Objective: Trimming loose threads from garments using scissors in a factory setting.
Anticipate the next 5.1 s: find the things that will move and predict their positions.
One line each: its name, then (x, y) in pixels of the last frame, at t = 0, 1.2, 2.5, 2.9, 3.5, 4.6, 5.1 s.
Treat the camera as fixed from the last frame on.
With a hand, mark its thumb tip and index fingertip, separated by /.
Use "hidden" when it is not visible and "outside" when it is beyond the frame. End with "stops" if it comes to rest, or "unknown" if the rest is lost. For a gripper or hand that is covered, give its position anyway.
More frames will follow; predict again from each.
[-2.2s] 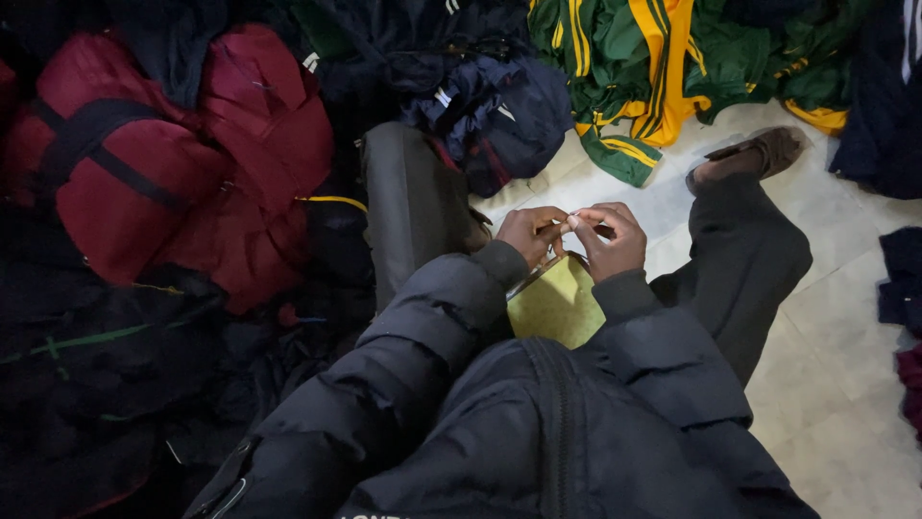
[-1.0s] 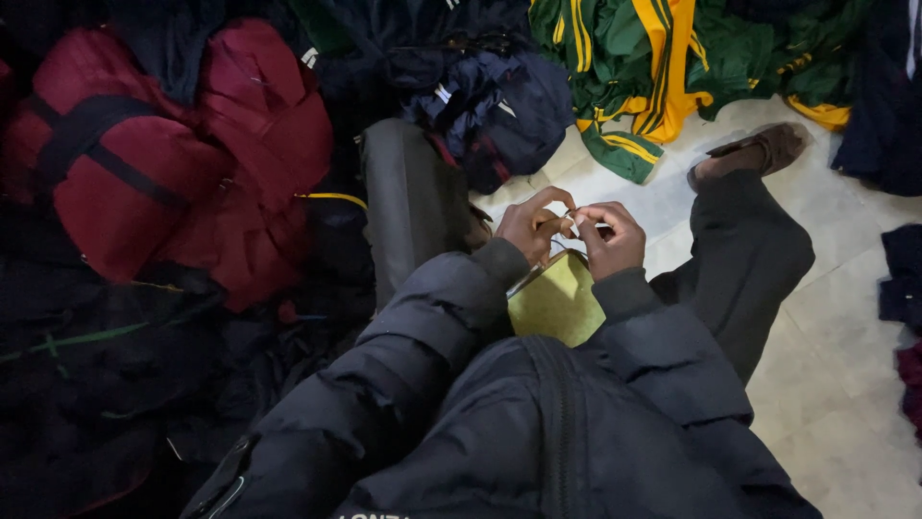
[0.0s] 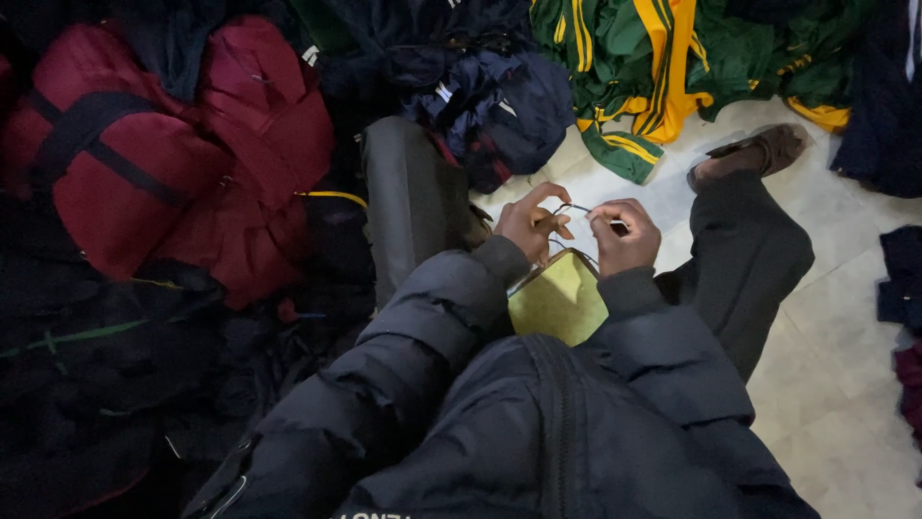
navy track pants with white stripes: hidden outside outside outside outside (623, 108) (596, 151)
bent metal threading needle: (542, 259) hidden hidden hidden hidden (698, 151) hidden
left hand: (566, 214)/(570, 204) (640, 245)/(654, 205) outside outside outside (565, 140)/(545, 112) (565, 179)/(564, 170)
right hand: (594, 215)/(591, 213) (582, 239)/(577, 231) unknown

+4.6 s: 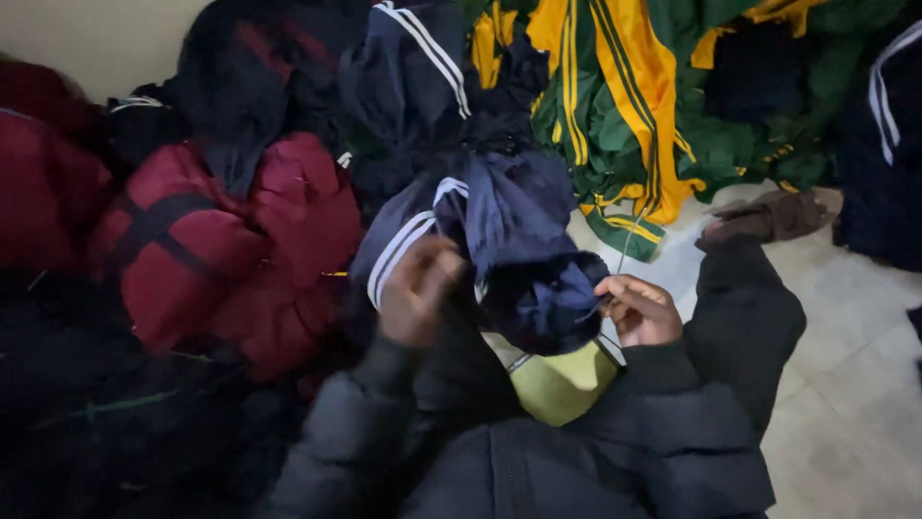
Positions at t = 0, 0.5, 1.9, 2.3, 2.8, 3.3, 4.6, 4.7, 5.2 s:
navy track pants with white stripes: (490, 245) (488, 275) (484, 283) (482, 277) (486, 275) (484, 279) (492, 283) stops
bent metal threading needle: (624, 259) hidden hidden hidden hidden hidden (556, 326) (562, 332) (525, 389)
left hand: (463, 263)/(448, 236) (492, 287)/(492, 278) (487, 276)/(493, 282) (481, 275)/(494, 276) (488, 283)/(493, 290) (541, 332)/(515, 264) (551, 363)/(556, 298) (537, 339)/(554, 301) (560, 301)/(539, 311)
right hand: (614, 287)/(603, 287) (637, 293)/(623, 295) (601, 311)/(608, 302) (634, 293)/(639, 307) (647, 290)/(649, 303) (585, 325)/(601, 335) (545, 359)/(558, 341) (562, 352)/(572, 342) (538, 387)/(526, 378)

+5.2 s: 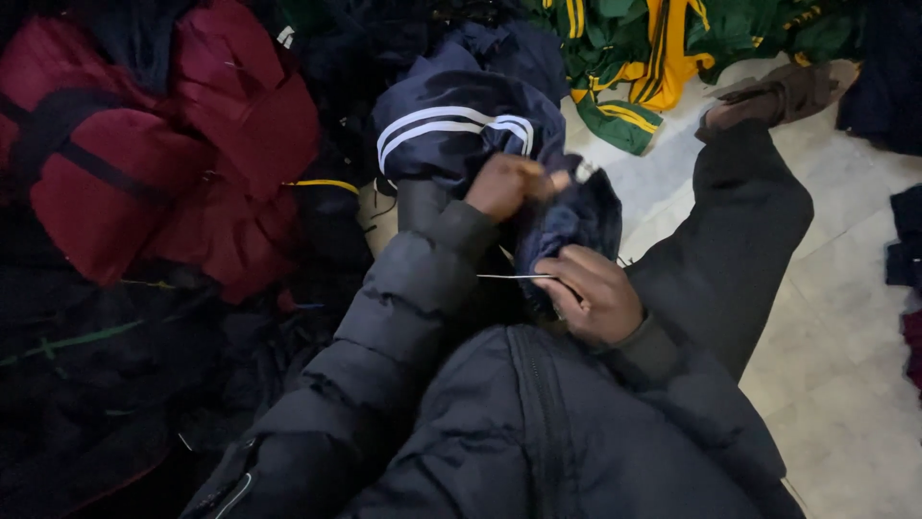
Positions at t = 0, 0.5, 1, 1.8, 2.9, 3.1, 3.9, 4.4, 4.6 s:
navy track pants with white stripes: (497, 144) (500, 139) (500, 132) (485, 130) (483, 143) (484, 143) (498, 142) stops
bent metal threading needle: (526, 277) (600, 243) (610, 224) (607, 222) (654, 185) (638, 200) (579, 214) (588, 211) (592, 211)
dark drawstring cord: hidden hidden hidden (617, 268) (620, 226) hidden hidden hidden hidden
left hand: (560, 185)/(535, 197) (536, 133)/(548, 142) (571, 191)/(561, 140) (569, 190)/(553, 136) (582, 217)/(579, 211) (580, 200)/(581, 191) (564, 198)/(561, 153) (576, 213)/(568, 145) (563, 182)/(568, 148)
right hand: (540, 274)/(526, 265) (603, 257)/(608, 250) (643, 227)/(624, 222) (615, 221)/(601, 219) (649, 190)/(644, 184) (643, 195)/(633, 188) (588, 230)/(576, 227) (595, 229)/(582, 230) (596, 226)/(584, 226)

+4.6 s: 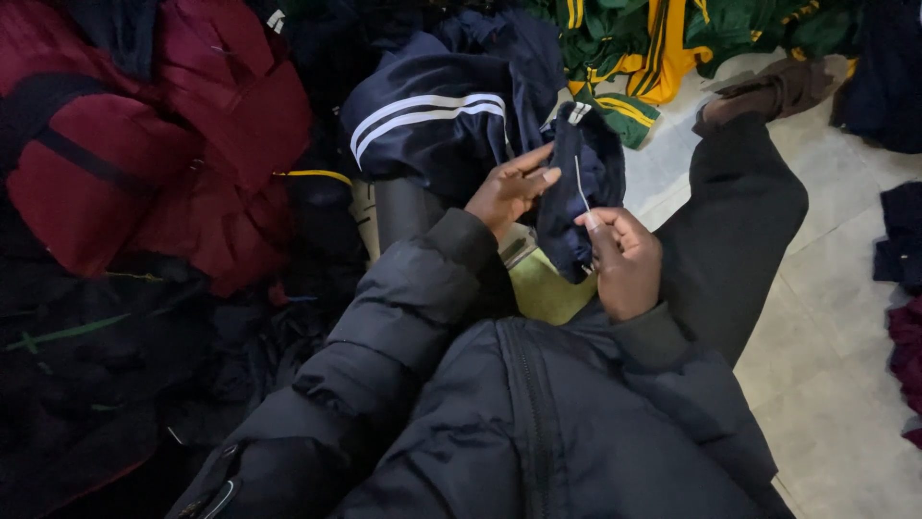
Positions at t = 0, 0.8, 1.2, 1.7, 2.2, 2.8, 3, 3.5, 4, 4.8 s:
navy track pants with white stripes: (490, 130) (488, 130) (485, 129) (490, 128) (496, 136) (515, 143) (513, 141) (495, 123) (485, 124) (486, 125)
bent metal threading needle: (586, 206) (618, 193) (611, 159) hidden hidden (673, 73) (624, 74) (583, 210) (582, 207) (585, 216)
left hand: (558, 176)/(562, 142) (525, 181)/(547, 139) (539, 160)/(548, 152) (526, 166)/(549, 149) (543, 211)/(561, 189) (553, 268)/(578, 239) (565, 247)/(583, 228) (566, 191)/(554, 140) (583, 218)/(567, 143) (567, 210)/(574, 162)
right hand: (591, 222)/(579, 222) (621, 208)/(606, 215) (616, 173)/(608, 172) (615, 145)/(608, 146) (614, 133)/(606, 144) (673, 100)/(671, 99) (637, 97)/(633, 98) (595, 227)/(586, 227) (591, 215)/(585, 218) (588, 218)/(578, 223)

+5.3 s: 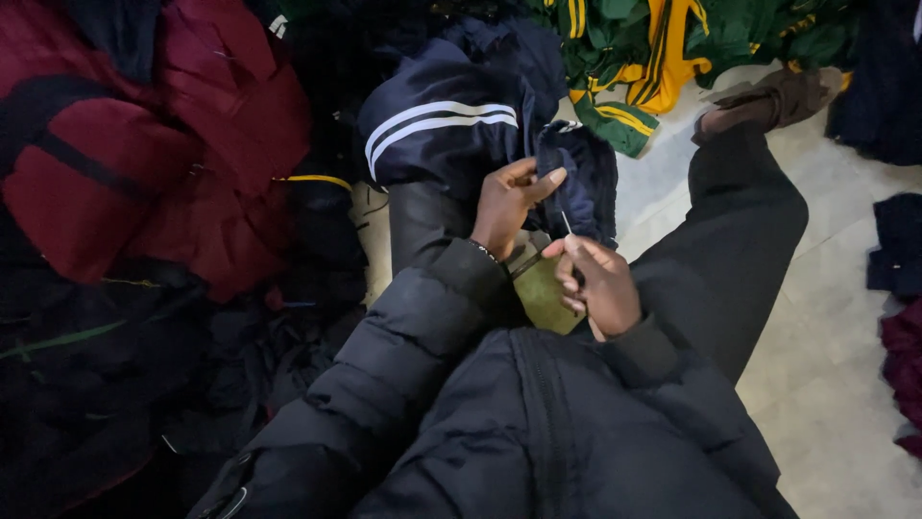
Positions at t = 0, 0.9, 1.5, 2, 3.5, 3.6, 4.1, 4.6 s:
left hand: (562, 178)/(555, 166) (574, 202)/(554, 194) (546, 188)/(533, 198) (535, 149)/(547, 176) (533, 160)/(525, 188) (536, 160)/(528, 184) (555, 172)/(544, 190) (573, 188)/(558, 206)
right hand: (568, 240)/(548, 251) (553, 233)/(583, 212) (545, 244)/(567, 250) (576, 252)/(602, 272) (558, 232)/(566, 218) (567, 235)/(571, 227) (580, 223)/(585, 235) (600, 229)/(626, 259)

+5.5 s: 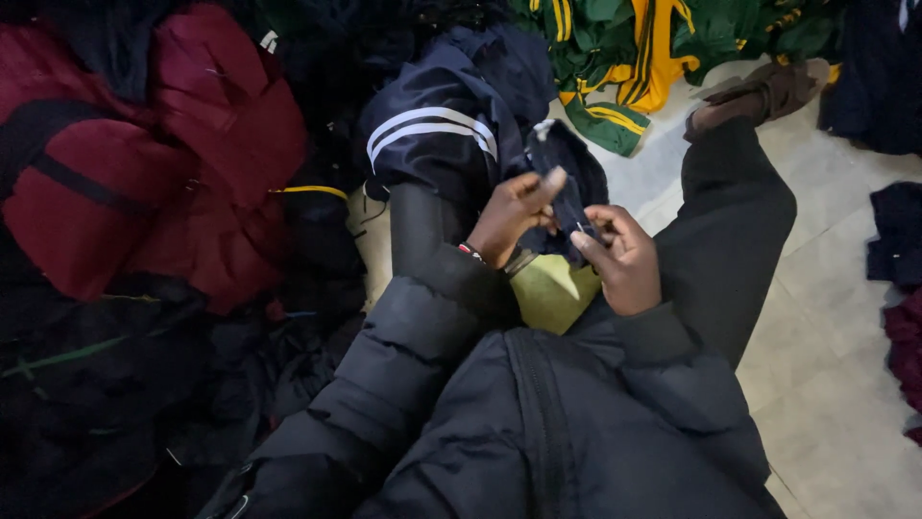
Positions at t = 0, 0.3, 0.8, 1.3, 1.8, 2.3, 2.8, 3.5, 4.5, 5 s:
left hand: (555, 169)/(553, 194) (546, 177)/(545, 189) (556, 175)/(546, 208) (556, 176)/(560, 194) (564, 186)/(556, 204) (544, 166)/(549, 183) (571, 187)/(568, 208) (574, 190)/(568, 211) (537, 161)/(540, 162) (555, 172)/(555, 189)
right hand: (573, 238)/(580, 217) (575, 240)/(579, 215) (579, 237)/(583, 223) (578, 221)/(599, 255) (574, 223)/(597, 225) (574, 232)/(585, 246) (591, 227)/(613, 260) (593, 213)/(613, 264) (571, 250)/(591, 201) (566, 225)/(579, 230)

